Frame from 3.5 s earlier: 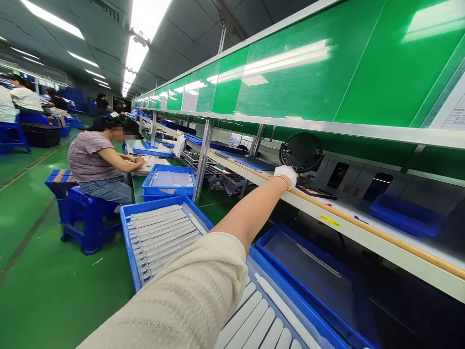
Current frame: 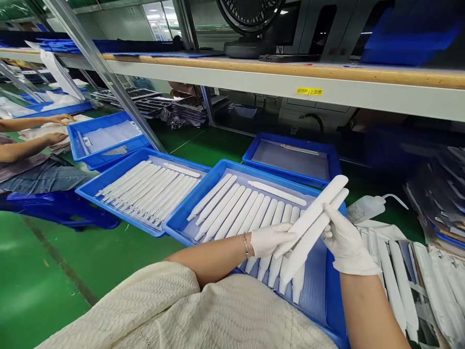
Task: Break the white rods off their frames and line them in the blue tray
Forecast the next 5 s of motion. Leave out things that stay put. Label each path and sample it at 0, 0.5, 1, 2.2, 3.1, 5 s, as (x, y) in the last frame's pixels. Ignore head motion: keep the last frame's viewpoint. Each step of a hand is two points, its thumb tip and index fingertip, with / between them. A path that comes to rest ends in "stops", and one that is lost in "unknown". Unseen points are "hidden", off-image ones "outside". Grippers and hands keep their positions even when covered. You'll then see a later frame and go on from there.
pair of white plastic rods: (314, 224) (313, 227) (315, 227) (313, 233) (314, 222) (321, 217)
left hand: (300, 237)/(299, 238) (308, 251)/(310, 245) (307, 255)/(298, 257) (305, 273)/(304, 257) (310, 272)/(309, 224) (304, 243)/(296, 235)

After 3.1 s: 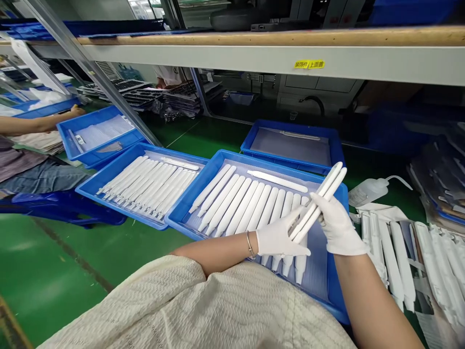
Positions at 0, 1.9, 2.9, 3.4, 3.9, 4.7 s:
pair of white plastic rods: (315, 207) (330, 202) (334, 202) (342, 208) (345, 210) (328, 238)
left hand: (312, 255)/(310, 210) (305, 228)/(297, 222) (298, 232)/(290, 223) (299, 234)/(288, 227) (300, 237)/(290, 230) (302, 222)/(300, 224)
right hand: (309, 192)/(312, 201) (328, 191)/(320, 194) (352, 189)/(343, 190) (408, 180)/(379, 185) (410, 178)/(379, 183) (325, 187)/(335, 197)

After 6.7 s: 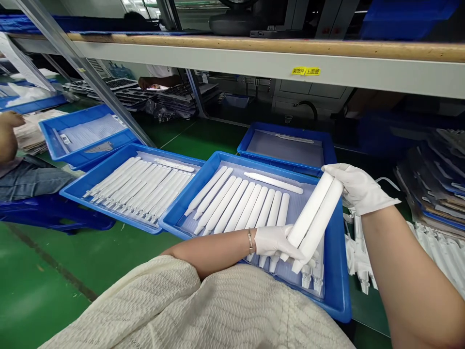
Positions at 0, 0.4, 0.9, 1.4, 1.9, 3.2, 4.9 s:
pair of white plastic rods: (315, 217) (302, 210) (306, 220) (309, 200) (316, 203) (312, 204) (311, 201)
left hand: (308, 261)/(316, 252) (302, 249)/(310, 234) (296, 270)/(308, 258) (296, 254)/(310, 243) (297, 259)/(311, 253) (306, 232)/(307, 222) (306, 248)/(303, 213)
right hand: (325, 167)/(325, 169) (317, 174)/(319, 166) (321, 172)/(312, 169) unknown

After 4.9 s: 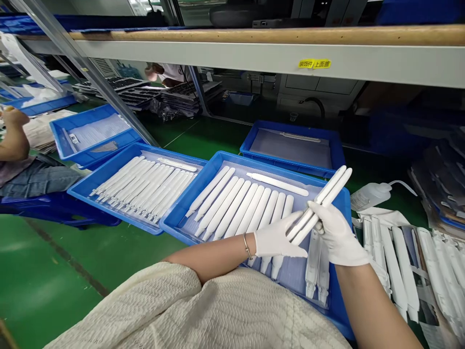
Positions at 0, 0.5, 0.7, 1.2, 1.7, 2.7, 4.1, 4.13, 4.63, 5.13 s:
pair of white plastic rods: (318, 206) (315, 205) (326, 221) (324, 202) (332, 204) (324, 231) (298, 244) (298, 244) (295, 248) (295, 248)
left hand: (312, 257)/(309, 217) (309, 241)/(300, 243) (309, 259)/(301, 257) (305, 231)/(302, 227) (313, 237)/(313, 225) (305, 258)/(306, 243) (287, 206)/(283, 195) (286, 204)/(282, 193) (272, 188)/(270, 177) (277, 190)/(275, 181)
right hand: (306, 201)/(310, 209) (294, 207)/(300, 211) (350, 171)/(342, 183) (319, 195)/(313, 196) (327, 196)/(320, 191) (364, 179)/(353, 189) (304, 198)/(304, 197) (305, 198)/(304, 196) (281, 193)/(285, 195) (284, 185)/(290, 190)

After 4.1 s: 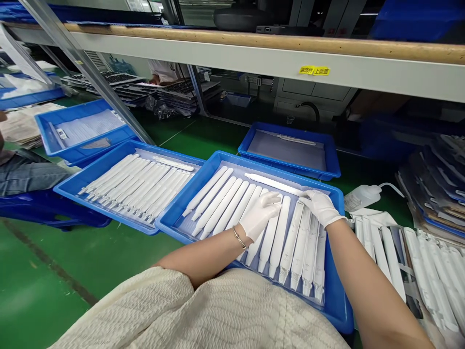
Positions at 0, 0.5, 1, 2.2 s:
white plastic rods: (275, 234) (275, 234) (277, 230) (303, 194)
left hand: (283, 204)/(280, 193) (270, 189)/(268, 178) (274, 191)/(272, 182) (298, 253)/(295, 252)
right hand: (300, 199)/(300, 197) (277, 194)/(281, 196) (282, 186)/(286, 191) (277, 214)/(274, 216)

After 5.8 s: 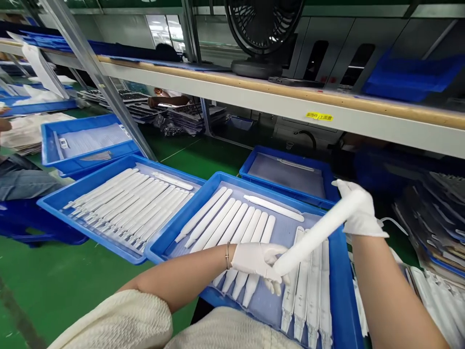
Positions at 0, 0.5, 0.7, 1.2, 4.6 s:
white plastic rods: (318, 233) (302, 221) (302, 221) (303, 219) hidden
left hand: (281, 289)/(293, 266) (286, 268)/(289, 252) (286, 270)/(291, 253) (288, 266)/(294, 253) (251, 213)/(256, 194)
right hand: (340, 179)/(335, 185) (306, 209)/(297, 204) (307, 207)/(298, 203) (309, 206)/(301, 202) (286, 223)/(283, 217)

